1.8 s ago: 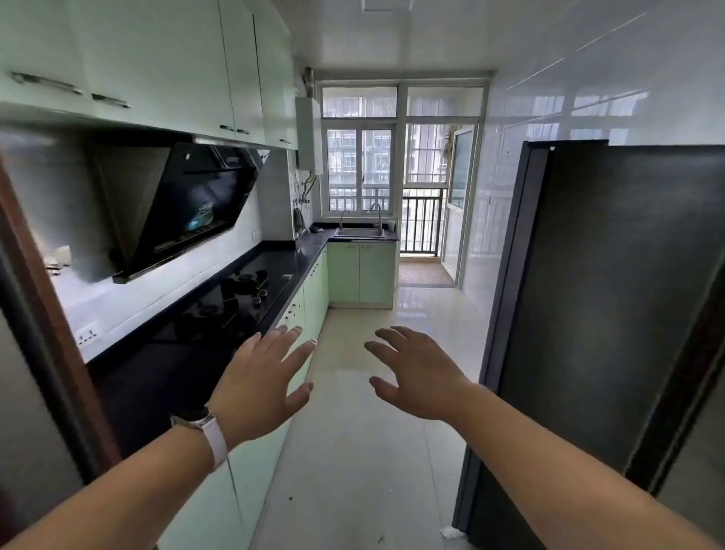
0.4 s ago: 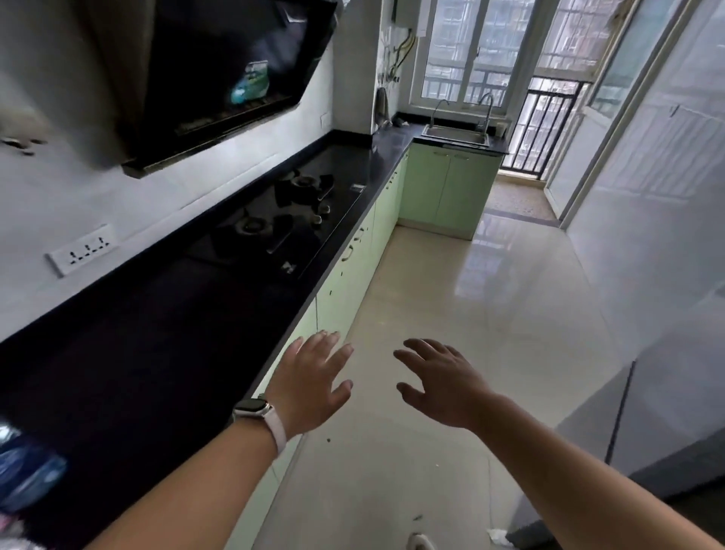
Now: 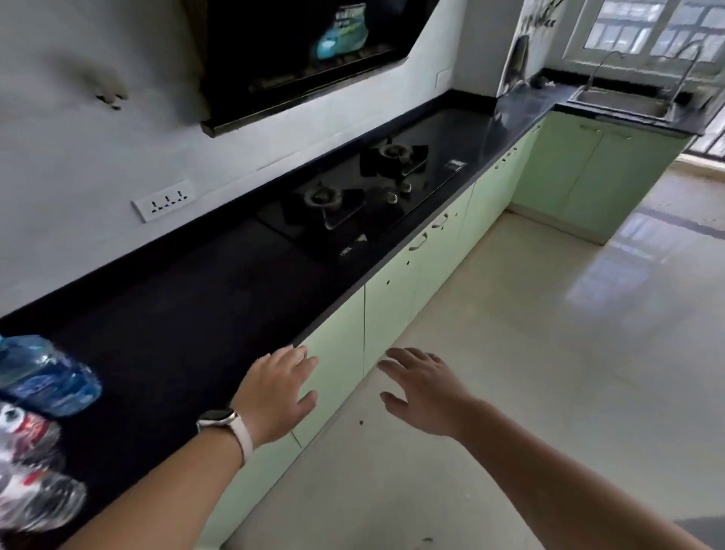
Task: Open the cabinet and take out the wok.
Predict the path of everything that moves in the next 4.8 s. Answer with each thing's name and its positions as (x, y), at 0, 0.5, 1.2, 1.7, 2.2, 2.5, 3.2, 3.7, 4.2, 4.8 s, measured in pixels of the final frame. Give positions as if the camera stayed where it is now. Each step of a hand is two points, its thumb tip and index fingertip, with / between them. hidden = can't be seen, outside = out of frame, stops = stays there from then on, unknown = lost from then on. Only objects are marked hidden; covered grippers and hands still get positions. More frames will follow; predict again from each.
light green cabinet door: (333, 370) (333, 370) (333, 370) (325, 373) (338, 387) (349, 391) (388, 397) (406, 376) (408, 369) (408, 369)
left hand: (311, 396)/(309, 371) (280, 402)/(277, 379) (267, 376)/(270, 350) (268, 375)/(271, 353) (270, 376)/(272, 353) (285, 378)/(288, 359) (396, 410)/(395, 374) (430, 377)/(438, 347) (413, 371)/(425, 345) (285, 364)/(297, 335)
right hand: (381, 392)/(381, 364) (331, 385)/(324, 363) (293, 391)/(285, 370) (297, 389)/(294, 375) (322, 401)/(325, 391) (348, 402)/(353, 396) (414, 409)/(408, 384) (457, 377)/(453, 358) (446, 377)/(447, 360) (351, 379)/(345, 359)

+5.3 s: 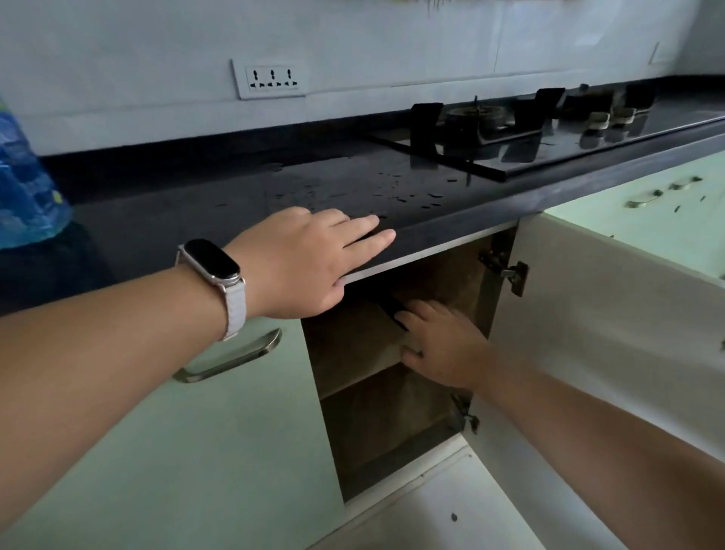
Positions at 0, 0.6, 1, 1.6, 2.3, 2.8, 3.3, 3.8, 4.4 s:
black wok with a long handle: (357, 289) (353, 294) (357, 297) (358, 295) (362, 292) (365, 298) (371, 299) (377, 307) (422, 357)
right hand: (398, 349)/(394, 310) (389, 317)/(383, 299) (410, 356)/(406, 330) (421, 342)/(417, 338) (395, 353)/(388, 358) (388, 364)/(385, 364) (386, 372)/(388, 370) (402, 400)/(401, 394) (457, 494)/(459, 488)

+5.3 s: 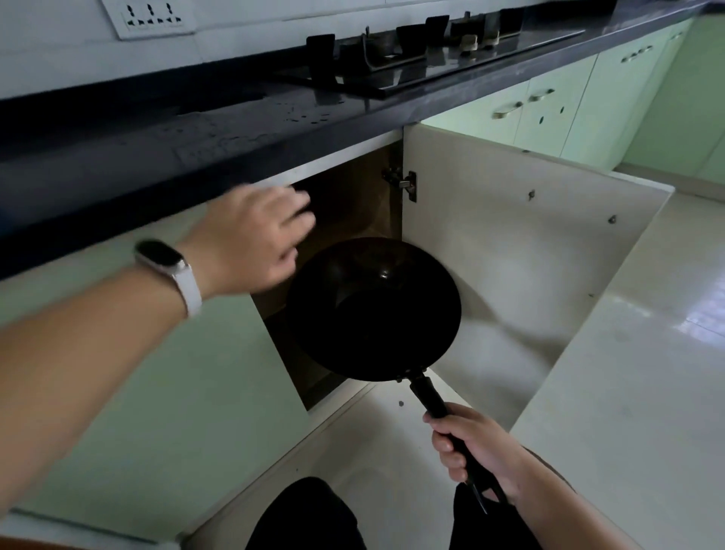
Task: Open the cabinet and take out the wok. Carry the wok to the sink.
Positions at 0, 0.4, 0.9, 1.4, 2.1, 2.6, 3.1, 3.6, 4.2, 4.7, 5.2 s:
black wok with a long handle: (374, 308) (384, 319) (379, 337) (381, 342) (407, 301) (488, 140) hidden hidden hidden outside outside
left hand: (288, 246)/(301, 211) (404, 421)/(400, 397) (432, 428)/(444, 427) (451, 427)/(455, 412) (538, 452)/(537, 422) outside unknown
right hand: (427, 427)/(427, 425) (438, 445)/(435, 440) (440, 467)/(439, 466) (451, 470)/(446, 462) (553, 523)/(538, 507) unknown

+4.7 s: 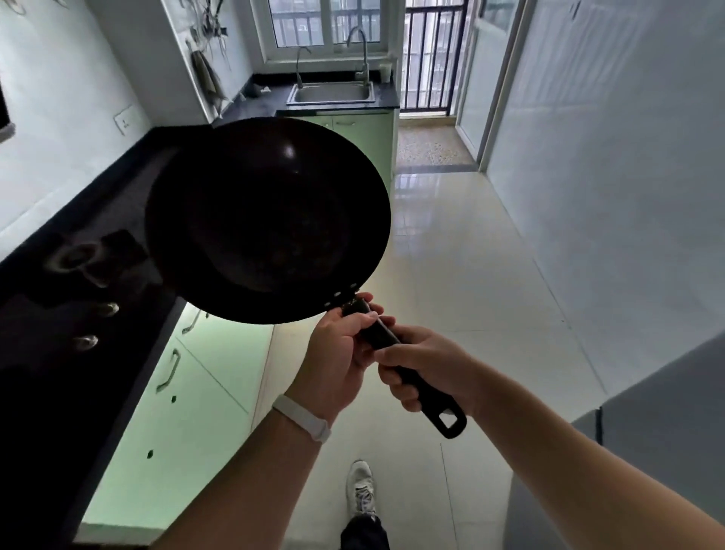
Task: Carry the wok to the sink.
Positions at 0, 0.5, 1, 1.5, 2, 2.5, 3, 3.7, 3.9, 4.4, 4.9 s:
black wok with a long handle: (267, 220) (307, 144) (320, 127) (371, 66) (399, 43) (391, 51) (388, 46) (393, 31) (388, 32) (359, 41) (343, 53)
left hand: (372, 315)/(375, 300) (372, 212)/(376, 201) (375, 183)/(378, 175) (414, 128)/(416, 121) (435, 102)/(438, 95) (420, 90)/(423, 86) (413, 82)/(415, 78) (418, 62)/(418, 60) (412, 61)/(413, 59) (383, 62)/(384, 60) (372, 67)/(373, 67)
right hand: (372, 359)/(370, 353) (364, 233)/(364, 230) (369, 199)/(369, 197) (412, 141)/(411, 139) (433, 116)/(429, 113) (417, 98)/(415, 96) (412, 84)/(411, 85) (419, 66)/(419, 65) (414, 63)/(414, 63) (384, 62)/(384, 63) (375, 69)/(375, 67)

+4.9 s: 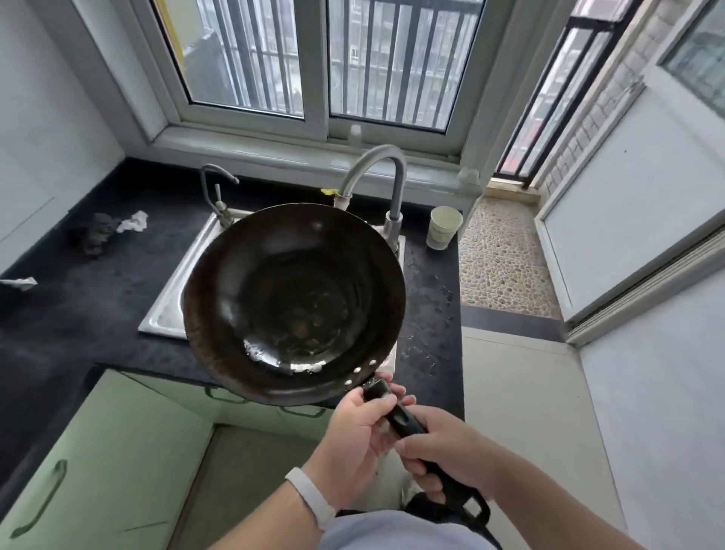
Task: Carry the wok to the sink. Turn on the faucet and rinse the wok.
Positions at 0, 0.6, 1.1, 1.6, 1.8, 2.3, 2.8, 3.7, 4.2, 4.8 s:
black wok with a long handle: (294, 304) (298, 288) (311, 275) (293, 263) (290, 260) (297, 270) (306, 268) (316, 268) stops
left hand: (393, 401)/(397, 381) (390, 348)/(390, 337) (389, 324)/(393, 320) (324, 303)/(325, 296) (332, 259)/(334, 256) (362, 218)/(361, 222) (372, 221)/(368, 220) (363, 227)/(363, 225) stops
right hand: (398, 451)/(400, 447) (405, 383)/(402, 377) (405, 351)/(400, 349) (370, 337)/(374, 330) (365, 334)/(368, 327) (369, 338)/(371, 333) (376, 335)/(380, 330) (386, 333)/(386, 327) stops

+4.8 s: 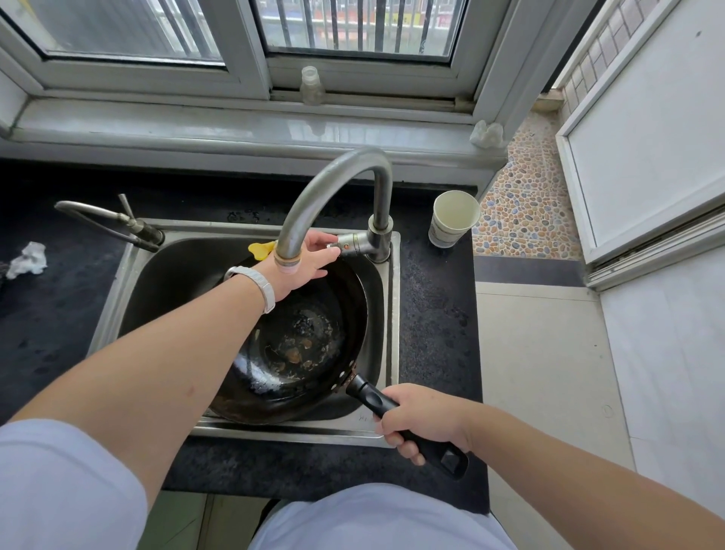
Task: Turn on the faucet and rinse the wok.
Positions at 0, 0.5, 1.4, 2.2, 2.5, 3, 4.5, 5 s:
black wok with a long handle: (276, 336) (275, 342) (237, 333) (192, 281) (179, 283) (194, 289) (192, 340) (207, 280)
left hand: (336, 250)/(337, 239) (336, 250)/(337, 239) (282, 372)/(291, 362) (313, 345)/(316, 322) (322, 349)/(315, 334) (334, 359)/(325, 346) (339, 394)/(333, 384) (340, 355)/(342, 335)
right hand: (382, 433)/(382, 422) (381, 441)/(382, 433) (351, 429)/(350, 419) (319, 396)/(316, 383) (322, 392)/(324, 388) (334, 398)/(339, 400) (350, 441)/(348, 433) (354, 398)/(346, 397)

